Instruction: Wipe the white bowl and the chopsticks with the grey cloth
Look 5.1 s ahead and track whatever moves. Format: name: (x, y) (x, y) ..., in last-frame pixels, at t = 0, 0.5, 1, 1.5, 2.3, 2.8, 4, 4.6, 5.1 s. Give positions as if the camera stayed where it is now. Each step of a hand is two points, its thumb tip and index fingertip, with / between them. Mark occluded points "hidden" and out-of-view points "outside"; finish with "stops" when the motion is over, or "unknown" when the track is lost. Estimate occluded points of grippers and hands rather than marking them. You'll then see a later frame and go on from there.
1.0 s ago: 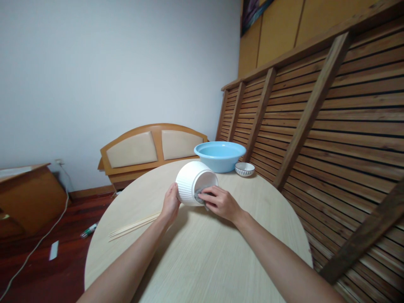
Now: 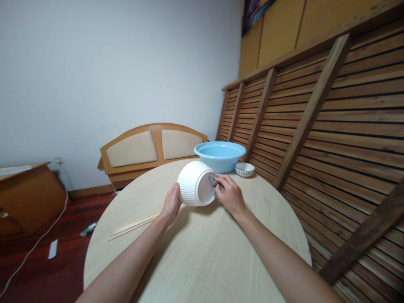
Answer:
grey cloth: (213, 181) (203, 198) (212, 188) (206, 200) (209, 195) (213, 222) (208, 233) (215, 236) (216, 235)
left hand: (182, 183)/(184, 186) (182, 183)/(182, 188) (182, 183)/(184, 187) (180, 182)/(182, 186) (180, 182)/(183, 186) (179, 182)/(183, 187) (180, 184)/(185, 186) (184, 185)/(188, 186) (202, 197)/(204, 199)
right hand: (219, 184)/(213, 180) (209, 201)/(204, 199) (215, 184)/(209, 179) (212, 202)/(207, 202) (212, 194)/(206, 191) (208, 215)/(199, 214) (201, 219)/(201, 214) (201, 224)/(202, 223) (213, 178)/(211, 173)

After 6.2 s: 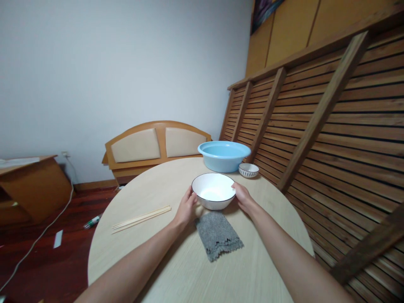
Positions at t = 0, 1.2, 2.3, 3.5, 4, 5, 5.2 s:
white ribbed bowl: (214, 191) hidden (268, 186) stops
grey cloth: (218, 235) (218, 235) (218, 235) (215, 234) (219, 222) (221, 208) (215, 207)
bunch of wooden chopsticks: (142, 219) (142, 219) (142, 219) (153, 185) (155, 189) stops
left hand: (195, 192)/(195, 183) (203, 207)/(201, 198) (201, 203)/(201, 200) (160, 195)/(166, 196) (180, 201)/(181, 206) (198, 204)/(199, 207) (200, 204)/(202, 205)

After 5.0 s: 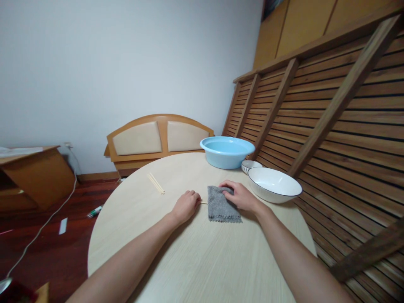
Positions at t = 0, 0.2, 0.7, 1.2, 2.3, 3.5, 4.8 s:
grey cloth: (223, 205) (217, 204) (214, 211) (214, 207) (214, 205) stops
single wooden chopstick: (205, 203) (206, 201) (207, 197) (220, 198) stops
left hand: (199, 201)/(200, 203) (201, 201)/(203, 202) (205, 195)/(202, 194) (202, 196)/(205, 197) stops
right hand: (223, 193)/(218, 190) (219, 191)/(212, 185) (208, 201)/(202, 195) (210, 199)/(204, 195) stops

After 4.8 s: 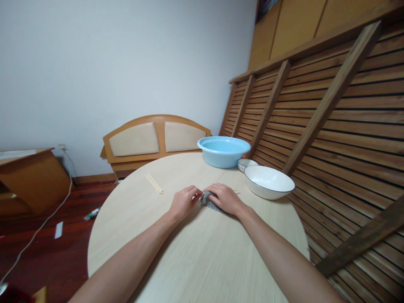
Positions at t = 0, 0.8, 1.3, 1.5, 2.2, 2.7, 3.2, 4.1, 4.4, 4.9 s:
grey cloth: (210, 201) (212, 200) (213, 200) (213, 200) (214, 199) (215, 198) (211, 200) (217, 196) (218, 196) (210, 200)
single wooden chopstick: (217, 194) (211, 191) (209, 191) (208, 190) (207, 189) (206, 188) (210, 190) (205, 186) (204, 186) (214, 191)
left hand: (199, 195)/(201, 196) (198, 193)/(199, 194) (200, 192)/(198, 193) (200, 192)/(198, 192) (197, 190)/(197, 190) (196, 189)/(196, 189) (199, 191)/(198, 192) (193, 185)/(192, 187) (189, 182)/(189, 187) (198, 190)/(197, 194)
right hand: (209, 195)/(203, 193) (211, 193)/(206, 192) (212, 193)/(208, 191) (212, 192)/(207, 191) (214, 191)/(209, 189) (215, 191)/(210, 189) (210, 193)/(205, 189) (217, 188)/(212, 187) (218, 188)/(214, 186) (209, 194)/(204, 190)

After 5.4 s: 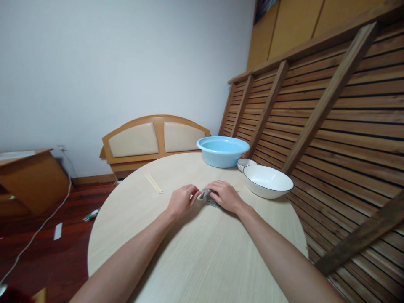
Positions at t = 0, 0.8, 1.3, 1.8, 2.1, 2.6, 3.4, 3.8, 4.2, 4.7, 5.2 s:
grey cloth: (208, 199) (212, 196) (207, 198) (214, 194) (217, 193) (213, 195) (205, 198) (208, 198) (212, 196) (205, 198) (205, 199)
single wooden chopstick: (216, 191) (204, 188) (215, 191) (204, 186) (200, 183) (202, 187) (215, 192) (205, 191) (203, 189) (214, 192) (215, 192)
left hand: (200, 192)/(198, 195) (191, 184)/(191, 192) (200, 192)/(197, 196) (192, 186)/(190, 189) (187, 181)/(185, 187) (192, 182)/(189, 191) (200, 194)/(197, 198) (195, 192)/(193, 195) (195, 190)/(193, 194) (199, 193)/(198, 196) (199, 194)/(198, 197)
right hand: (209, 193)/(204, 192) (213, 190)/(208, 186) (208, 194)/(202, 192) (215, 188)/(211, 186) (218, 186)/(213, 184) (214, 188)/(208, 185) (206, 195)/(202, 193) (210, 192)/(205, 191) (213, 190)/(209, 189) (207, 194)/(202, 191) (206, 195)/(202, 194)

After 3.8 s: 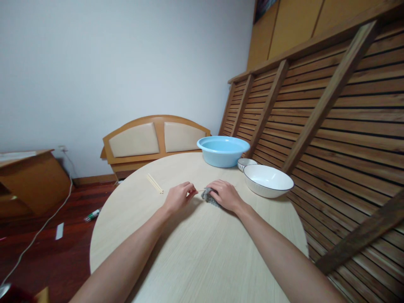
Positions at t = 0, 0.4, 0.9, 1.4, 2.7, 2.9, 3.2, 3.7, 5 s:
grey cloth: (209, 197) (213, 195) (206, 197) (206, 198) (219, 193) (219, 193) stops
single wooden chopstick: (206, 190) (204, 189) (215, 191) (216, 191) (198, 182) (199, 182) (200, 181) (200, 181) (197, 181)
left hand: (196, 191)/(194, 195) (196, 189)/(194, 193) (200, 193)/(199, 195) (199, 193)/(199, 196) (184, 181)/(182, 183) (183, 180)/(182, 183) (187, 180)/(185, 178) (187, 182)/(185, 181) (178, 177)/(177, 183)
right hand: (210, 192)/(206, 190) (214, 190)/(210, 188) (208, 194)/(203, 191) (207, 194)/(202, 193) (220, 184)/(216, 183) stops

